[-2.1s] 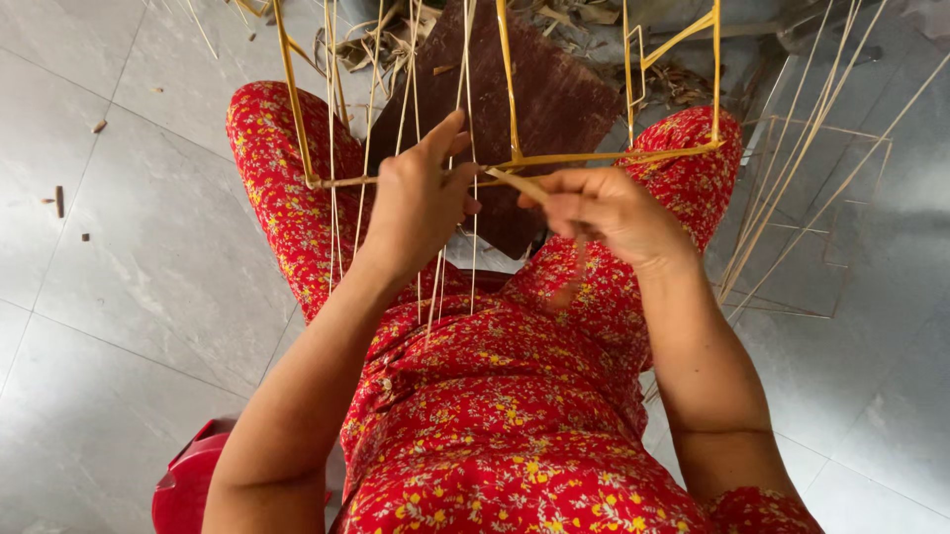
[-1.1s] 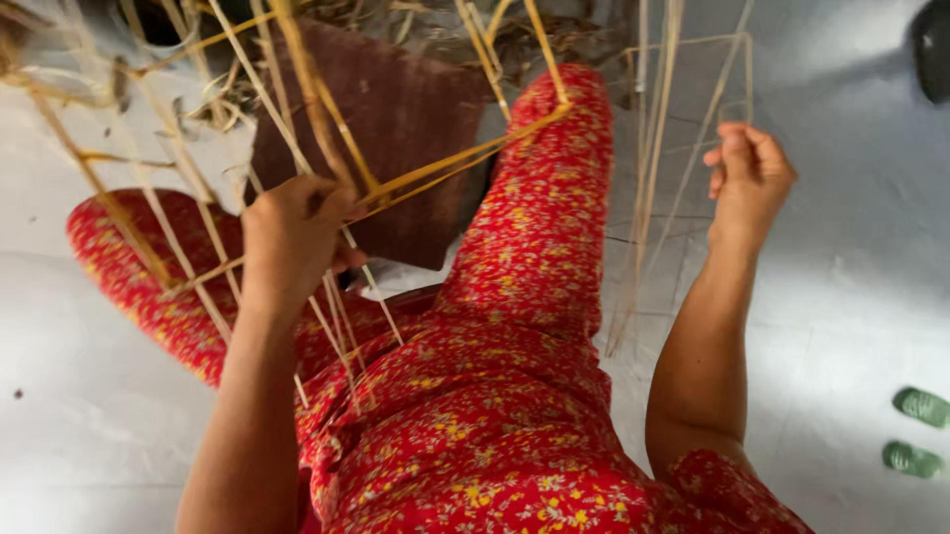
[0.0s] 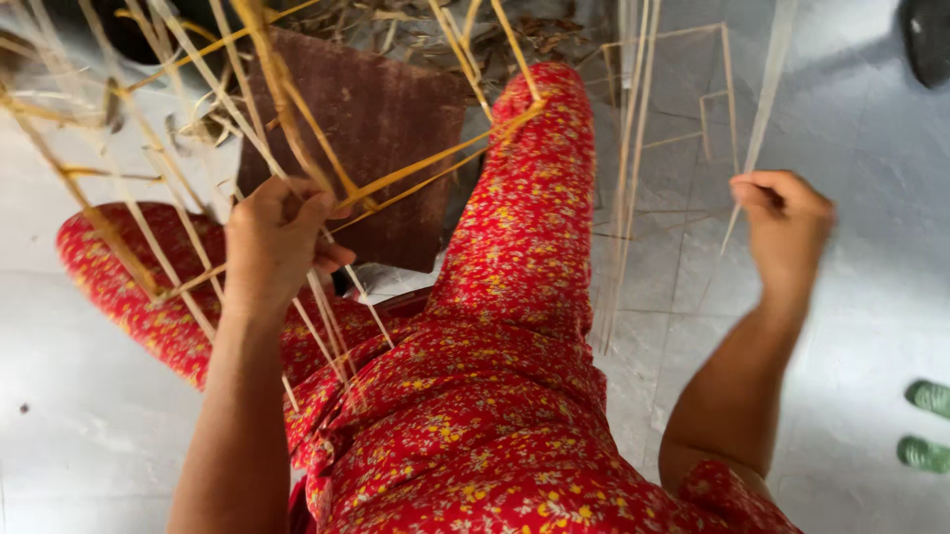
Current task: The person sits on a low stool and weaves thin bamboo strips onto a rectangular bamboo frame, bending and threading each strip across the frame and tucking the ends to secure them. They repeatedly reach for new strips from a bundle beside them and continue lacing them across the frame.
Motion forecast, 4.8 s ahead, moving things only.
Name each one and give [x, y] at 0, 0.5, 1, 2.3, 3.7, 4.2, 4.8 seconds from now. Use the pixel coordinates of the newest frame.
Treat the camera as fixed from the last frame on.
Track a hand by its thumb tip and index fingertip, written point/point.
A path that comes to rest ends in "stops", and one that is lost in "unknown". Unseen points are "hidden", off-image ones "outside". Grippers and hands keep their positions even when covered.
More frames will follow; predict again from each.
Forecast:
large yellow bamboo frame: [309, 126] [326, 138] [323, 138] [333, 146] [331, 144] [324, 136] [325, 129]
thin bamboo stick: [753, 151] [458, 87] [329, 144] [354, 216] [351, 216] [351, 212] [350, 205]
left hand: [323, 192]/[328, 195] [329, 188]/[329, 192] [324, 191]/[323, 196] [325, 187]/[313, 178] [322, 193]/[337, 181] [324, 191]/[342, 188] [329, 189]/[346, 191]
right hand: [744, 189]/[745, 180] outside [310, 24]/[311, 61] [378, 260]/[383, 273] [562, 481]/[564, 476] [351, 233]/[335, 191] [341, 209]/[325, 176]

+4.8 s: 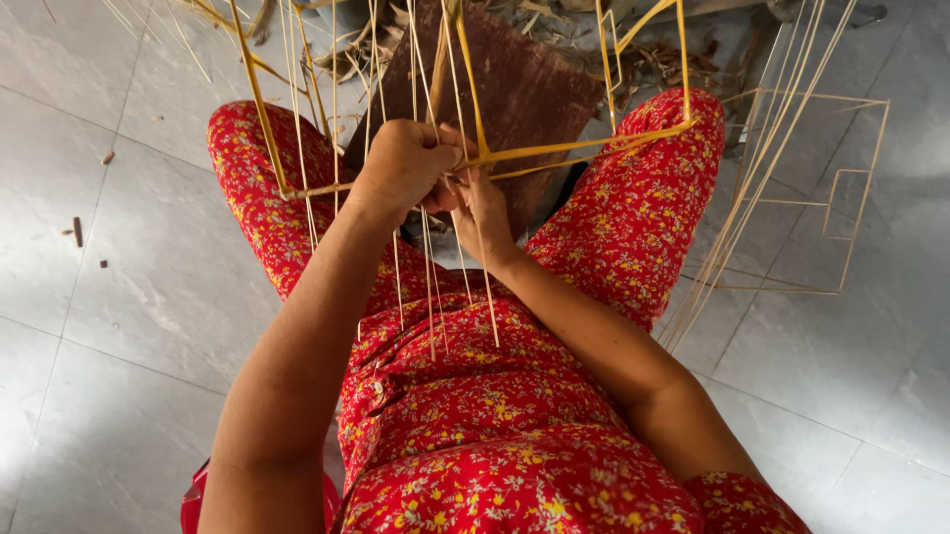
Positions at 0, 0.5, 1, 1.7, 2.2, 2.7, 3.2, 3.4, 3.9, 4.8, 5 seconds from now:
dried leaf binding strip: [439, 74] [463, 190] [513, 134] [469, 204] [576, 211] [531, 65] [516, 92] [512, 176] [526, 73] [546, 203] [518, 131]
thin bamboo stick: [469, 171] [468, 165] [464, 169] [468, 166] [470, 151] [471, 154] [473, 152] [474, 160] [471, 160] stops
left hand: [456, 149]/[469, 157] [463, 141]/[468, 153] [473, 172]/[461, 151] [477, 165]/[472, 175] [463, 156]/[465, 138] [491, 162]/[496, 138] [496, 166]/[497, 147] [499, 160]/[495, 151] [499, 151]/[495, 150] [499, 168]/[501, 152] [510, 152]/[500, 145]
right hand: [457, 173]/[450, 138] [490, 182]/[482, 190] [497, 97]/[486, 116] [490, 203]/[483, 193] [553, 140]/[521, 162] [602, 108]/[548, 120] [507, 148]/[506, 131] [510, 190]/[512, 196] [585, 140]/[556, 152] [537, 184]/[520, 199] [617, 163]/[581, 161]

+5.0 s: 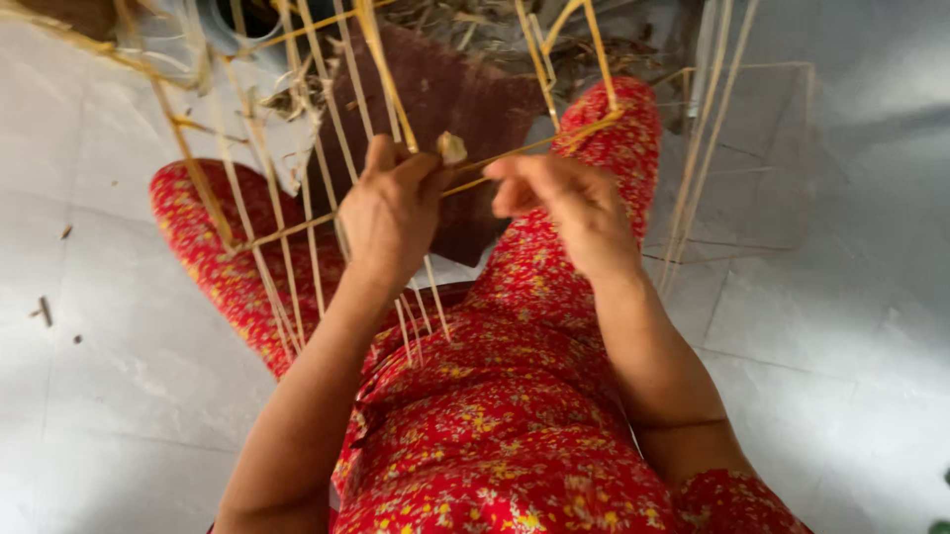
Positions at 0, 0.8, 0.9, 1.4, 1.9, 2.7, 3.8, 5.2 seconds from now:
dried leaf binding strip: [450, 148] [430, 99] [434, 92] [432, 75] [443, 71] [411, 98] [415, 99] [397, 88]
thin bamboo stick: hidden [706, 197] [721, 201] [799, 248] [645, 212] [445, 165] [455, 170] [447, 170]
left hand: [446, 169]/[436, 164] [440, 168]/[422, 171] [438, 166]/[420, 170] [438, 162]/[422, 157] [439, 157]/[420, 153] [437, 160]/[422, 148] [435, 157]/[420, 147] [426, 158]/[415, 139]
right hand: [542, 167]/[511, 170] [701, 214]/[695, 216] [715, 217]/[710, 215] [837, 209]/[833, 205] unknown

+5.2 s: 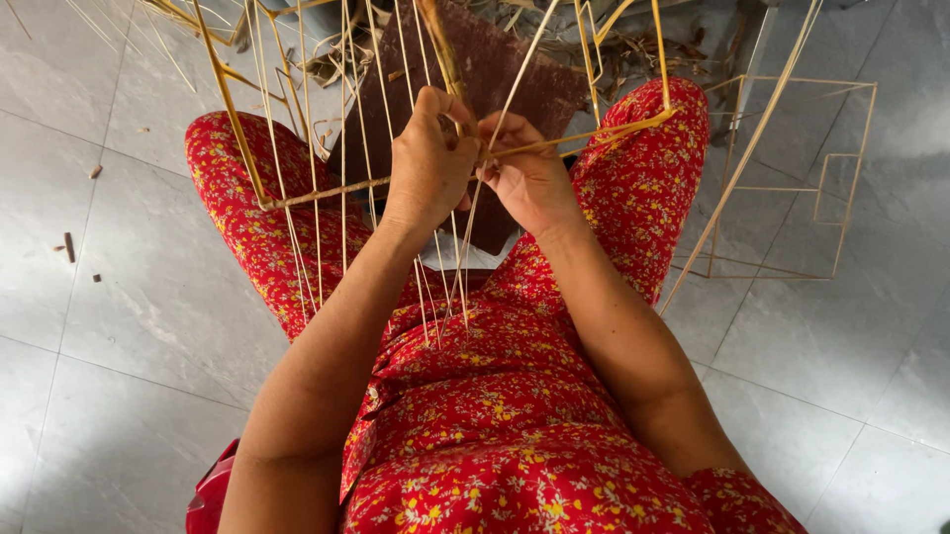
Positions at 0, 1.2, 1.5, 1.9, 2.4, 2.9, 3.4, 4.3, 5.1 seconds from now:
large yellow bamboo frame: [447, 89] [448, 89] [449, 85] [449, 85] [450, 87] [449, 88] [448, 91] [441, 61] [444, 68]
dried leaf binding strip: [447, 62] [546, 192] [538, 60] [504, 52] [550, 156] [525, 95] [525, 91] [529, 84] [528, 72]
thin bamboo stick: [444, 163] [444, 161] [446, 158] [446, 158] [447, 162] [447, 159] [446, 162] [437, 141] [440, 142]
bundle of thin bamboo sticks: [750, 148] [750, 148] [750, 148] [750, 148] [750, 148] [750, 148] [750, 148] [750, 148] [839, 198]
left hand: [468, 138]/[459, 118] [494, 157]/[484, 146] [504, 139]/[487, 150] [503, 133]/[486, 150] [490, 125]/[485, 143] [471, 168]/[463, 170] [520, 190]/[517, 206] [513, 138]/[509, 146] [510, 140]/[505, 143]
right hand: [493, 150]/[486, 122] [522, 158]/[518, 179] [552, 142]/[529, 161] [496, 134]/[494, 100] [553, 153]/[543, 172] [544, 96]/[519, 94] [548, 93]/[522, 91] [747, 191]/[763, 194] [772, 215]/[770, 218]

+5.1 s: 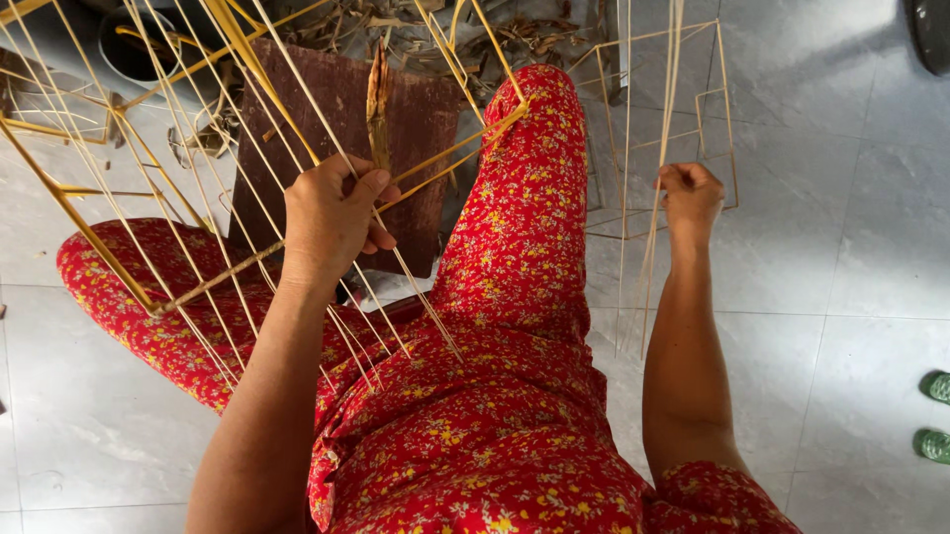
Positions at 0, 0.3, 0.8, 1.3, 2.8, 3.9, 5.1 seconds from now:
dried leaf binding strip: [377, 107] [377, 107] [376, 99] [374, 98] [375, 91] stops
bundle of thin bamboo sticks: [662, 156] [671, 157] [651, 151] [654, 157] [640, 147] [629, 171] [525, 159]
small pale bamboo frame: [658, 131] [658, 131] [658, 131] [658, 131] [658, 131] [678, 113] [671, 125]
right hand: [663, 163]/[662, 167] [674, 167]/[674, 163] [619, 168]/[630, 166] [655, 160]/[653, 161] [612, 65]/[615, 84] [613, 205]/[614, 202] [668, 157]/[669, 157]

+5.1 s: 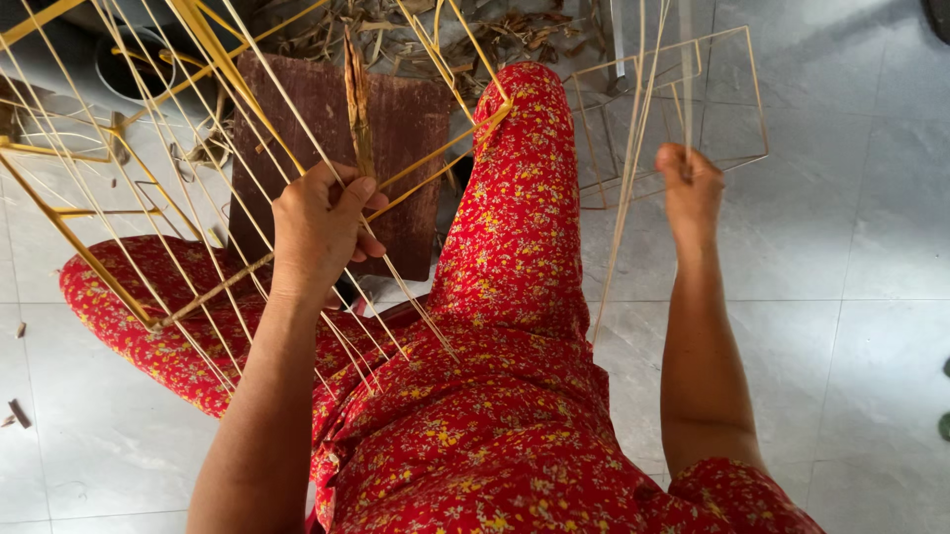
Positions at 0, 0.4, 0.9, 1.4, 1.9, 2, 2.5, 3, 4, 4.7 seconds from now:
large yellow bamboo frame: [279, 141] [278, 141] [282, 146] [291, 149] [298, 156] [299, 156] [288, 143] [300, 160] [296, 154] [294, 153]
dried leaf binding strip: [358, 101] [355, 99] [357, 102] [355, 106] [364, 133] [366, 133] [357, 106] [358, 128] [348, 117] [400, 187]
thin bamboo stick: [304, 205] [303, 207] [307, 219] [323, 218] [331, 232] [332, 232] [320, 215] [333, 237] [328, 227] [327, 226]
thin bamboo stick: [343, 185] [344, 187] [356, 200] [366, 208] [374, 221] [375, 221] [364, 204] [377, 228] [372, 218] [371, 217]
thin bamboo stick: [687, 126] [774, 142] [597, 115] [496, 161] [418, 196] [405, 202] [398, 190] [411, 214] [404, 206] [392, 205]
left hand: [366, 180]/[367, 184] [365, 180]/[368, 178] [367, 174]/[369, 178] [369, 174]/[367, 173] [371, 173]/[365, 164] [372, 173]/[365, 164] [370, 172]/[355, 169] [368, 173]/[358, 165] [371, 179]/[389, 166] [369, 167]/[375, 178]
right hand: [663, 152]/[664, 151] [764, 131]/[732, 137] outside unknown

